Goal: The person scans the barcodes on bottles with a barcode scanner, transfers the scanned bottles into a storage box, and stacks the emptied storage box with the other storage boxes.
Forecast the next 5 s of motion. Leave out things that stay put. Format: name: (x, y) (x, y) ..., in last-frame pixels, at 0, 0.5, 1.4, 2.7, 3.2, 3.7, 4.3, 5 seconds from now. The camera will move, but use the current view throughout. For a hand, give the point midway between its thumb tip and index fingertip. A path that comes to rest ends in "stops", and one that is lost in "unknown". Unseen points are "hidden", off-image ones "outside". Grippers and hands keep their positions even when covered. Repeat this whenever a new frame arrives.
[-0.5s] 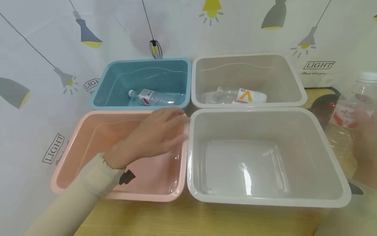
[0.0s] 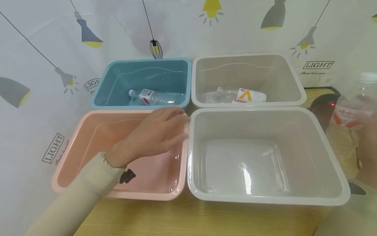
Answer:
clear water bottle with red and white label: (347, 121) (345, 121) (340, 121) (346, 117) (336, 113) (321, 89) (258, 68) (208, 60)

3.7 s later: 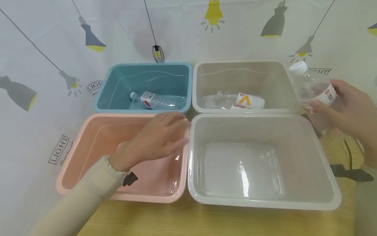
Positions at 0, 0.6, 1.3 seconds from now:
clear water bottle with red and white label: (317, 97) (257, 76) (209, 67)
right hand: (309, 94) (253, 78) (208, 68)

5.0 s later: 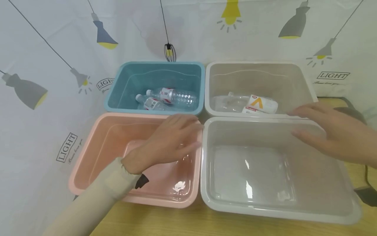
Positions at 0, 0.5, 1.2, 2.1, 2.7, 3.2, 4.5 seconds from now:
white plastic storage box: (272, 167) (272, 167) (272, 167) (272, 167) (275, 168) (283, 171) (303, 178)
left hand: (202, 134) (202, 134) (202, 134) (202, 134) (203, 134) (215, 140) (240, 148)
right hand: (287, 124) (301, 131) (305, 145) (322, 152) (332, 157) (338, 161) (365, 168)

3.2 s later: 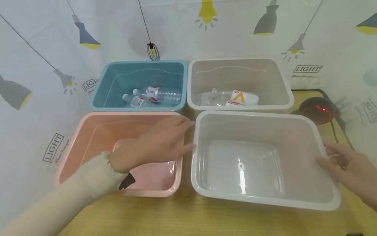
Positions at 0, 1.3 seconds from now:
white plastic storage box: (261, 159) (280, 165)
left hand: (195, 133) (219, 139)
right hand: (310, 147) (334, 152)

